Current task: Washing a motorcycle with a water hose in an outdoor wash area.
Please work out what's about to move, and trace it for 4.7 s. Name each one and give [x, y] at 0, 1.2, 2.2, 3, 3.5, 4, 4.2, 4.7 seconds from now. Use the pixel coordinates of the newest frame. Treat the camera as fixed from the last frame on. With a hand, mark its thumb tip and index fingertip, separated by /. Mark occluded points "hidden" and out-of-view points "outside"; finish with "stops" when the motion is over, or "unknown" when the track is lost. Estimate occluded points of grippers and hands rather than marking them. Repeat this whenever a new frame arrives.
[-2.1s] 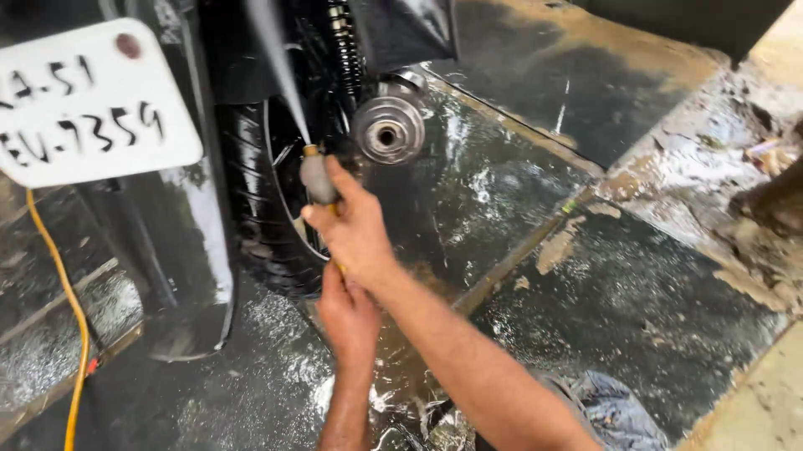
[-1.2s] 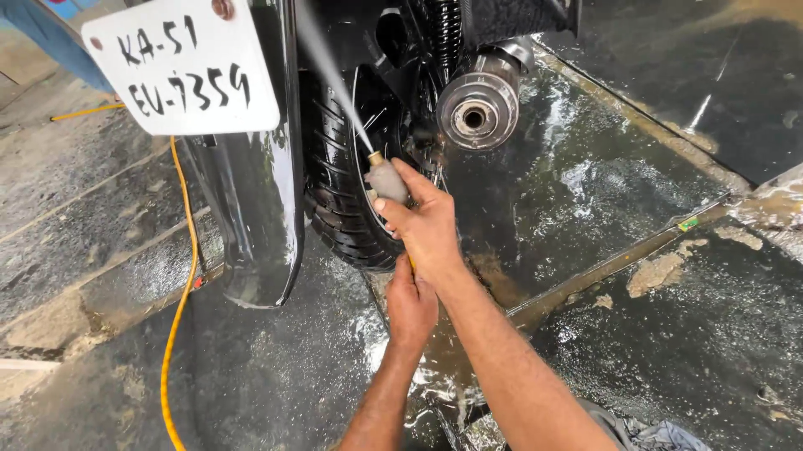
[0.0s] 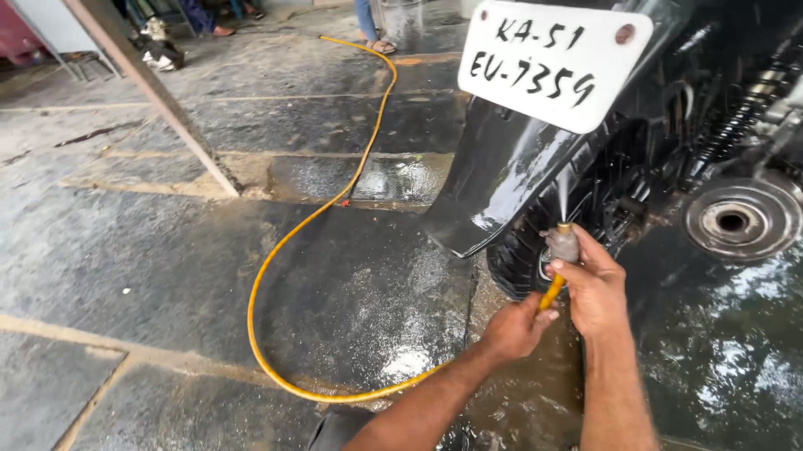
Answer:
yellow water hose with spray nozzle: [552, 291] [546, 299] [536, 283] [552, 240] [525, 271] [570, 230] [571, 229] [551, 280]
left hand: [554, 314]/[547, 306] [554, 308]/[554, 300] [542, 294]/[544, 280] [554, 263]/[556, 258] [534, 281]/[541, 267] [567, 254]/[557, 254] [571, 253]/[555, 256] [566, 295]/[565, 290]
right hand: [551, 263]/[562, 227] [534, 280]/[537, 242] [528, 262]/[538, 226] [558, 205]/[583, 172] [511, 253]/[516, 216] [586, 187]/[612, 159] [586, 187]/[608, 155] [538, 262]/[530, 223]

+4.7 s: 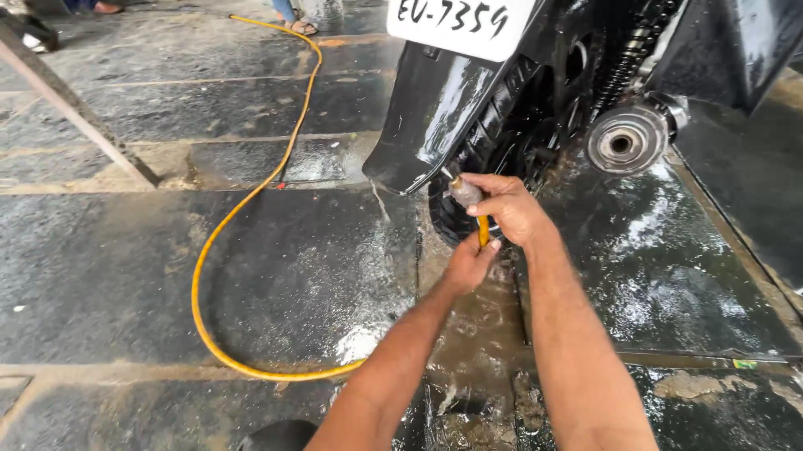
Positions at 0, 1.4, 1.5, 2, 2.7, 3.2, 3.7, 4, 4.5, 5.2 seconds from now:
yellow water hose with spray nozzle: [483, 229] [503, 180] [502, 183] [482, 221] [525, 167] [476, 204] [509, 183] [505, 160] [695, 164] [686, 222]
left hand: [497, 243]/[496, 240] [507, 203]/[491, 204] [505, 208]/[486, 210] [497, 234]/[490, 230] [521, 189]/[504, 183] [491, 218]/[482, 218] [510, 207]/[495, 189] [499, 181]/[488, 164] [638, 265]/[611, 140] [565, 364]/[586, 286]
right hand: [470, 211]/[460, 177] [511, 136]/[530, 109] [508, 143]/[525, 115] [471, 204]/[463, 171] [554, 123]/[552, 112] [464, 177]/[464, 144] [529, 141]/[537, 116] [539, 135]/[541, 100] [677, 30]/[673, 18] [643, 81]/[643, 75]

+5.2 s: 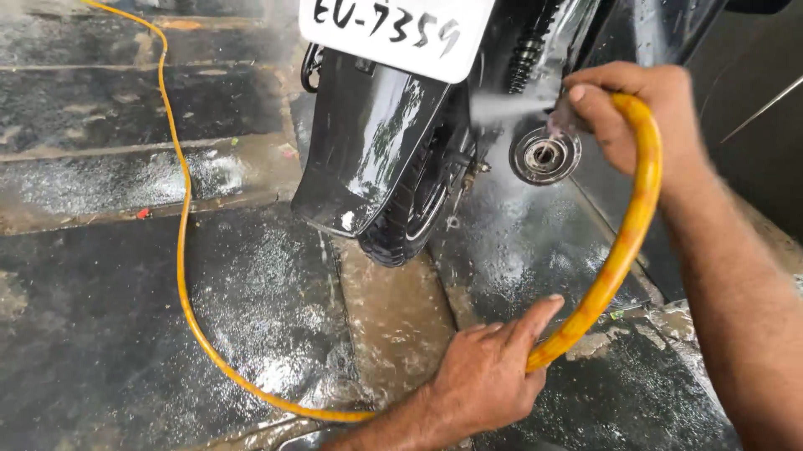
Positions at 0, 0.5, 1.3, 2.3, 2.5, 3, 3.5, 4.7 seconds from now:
yellow water hose with spray nozzle: [634, 225] [596, 276] [512, 325] [519, 298] [520, 304] [544, 333] [529, 331] [533, 221]
left hand: [538, 370]/[551, 292] [519, 400]/[549, 355] [415, 167]/[394, 141] [408, 311]/[426, 333] [463, 314]/[490, 354] outside outside [600, 203]/[527, 306]
right hand: [582, 91]/[578, 85] [523, 155]/[516, 144] [484, 236]/[481, 225] [498, 219]/[493, 204] [500, 220]/[498, 202] [543, 161]/[541, 146] [540, 159]/[538, 143] [486, 176]/[493, 153]

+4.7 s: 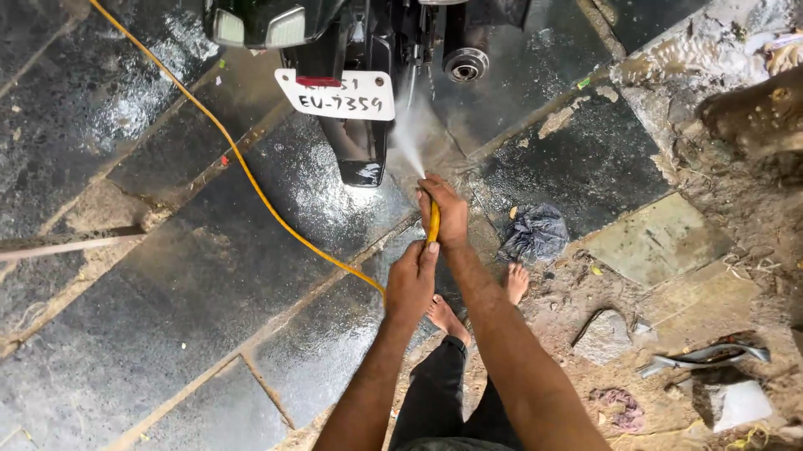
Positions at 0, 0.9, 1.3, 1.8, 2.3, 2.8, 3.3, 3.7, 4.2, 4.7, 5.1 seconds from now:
yellow water hose with spray nozzle: [434, 223] [459, 204] [458, 208] [459, 201] [381, 270] [205, 294] [236, 224] [246, 160] [242, 133] [241, 134] [240, 139]
left hand: [434, 245]/[434, 252] [463, 221]/[459, 232] [462, 227]/[458, 238] [459, 228]/[455, 234] [370, 290]/[378, 283] [204, 322]/[227, 320] [220, 239]/[234, 253] [220, 167]/[238, 184] [213, 137]/[231, 156] [208, 137]/[228, 154] [203, 143]/[225, 159]
right hand: [422, 192]/[421, 181] [443, 174]/[442, 164] [442, 179]/[440, 168] [448, 155]/[450, 141] [378, 197]/[383, 179] [192, 247]/[199, 232] [244, 195]/[247, 183] [259, 138]/[263, 143] [260, 117]/[266, 117] [261, 127]/[269, 123] [263, 129]/[270, 127]

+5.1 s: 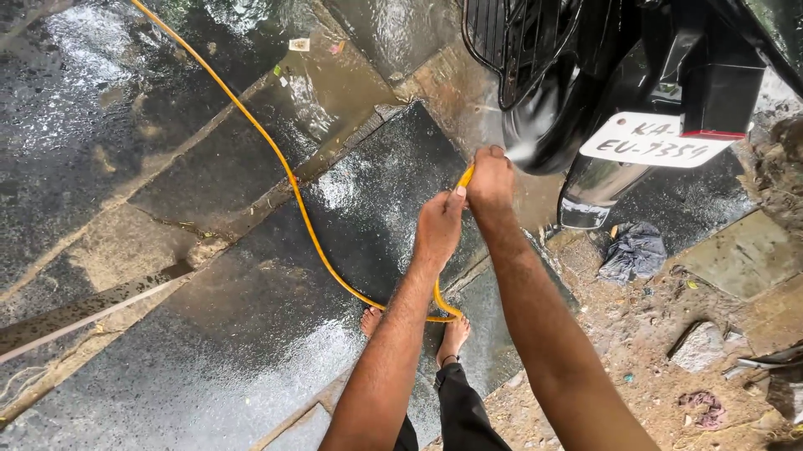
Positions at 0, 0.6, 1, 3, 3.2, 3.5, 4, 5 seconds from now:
yellow water hose with spray nozzle: [465, 178] [512, 254] [569, 250] hidden outside outside outside outside
left hand: [460, 189]/[464, 204] [510, 279]/[504, 291] [570, 282]/[549, 288] unknown
right hand: [473, 162]/[479, 159] [515, 202]/[520, 188] [581, 181]/[595, 158] unknown

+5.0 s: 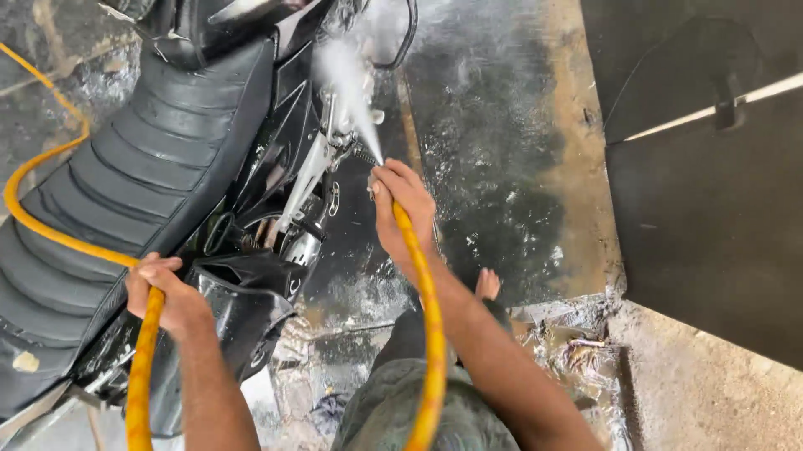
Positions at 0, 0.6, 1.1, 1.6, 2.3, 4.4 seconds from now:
yellow water hose with spray nozzle: [433, 326] [433, 311] [409, 345] [408, 304] [412, 298] [433, 207]
left hand: [146, 262]/[170, 263] [238, 199]/[229, 197] [244, 214]/[237, 221] [254, 213]/[239, 218] [258, 220]/[241, 220] unknown
right hand: [378, 183]/[376, 170] [426, 74]/[426, 65] [370, 78]/[368, 66] [411, 35]/[407, 28] [318, 91]/[313, 82] [373, 52]/[370, 51]

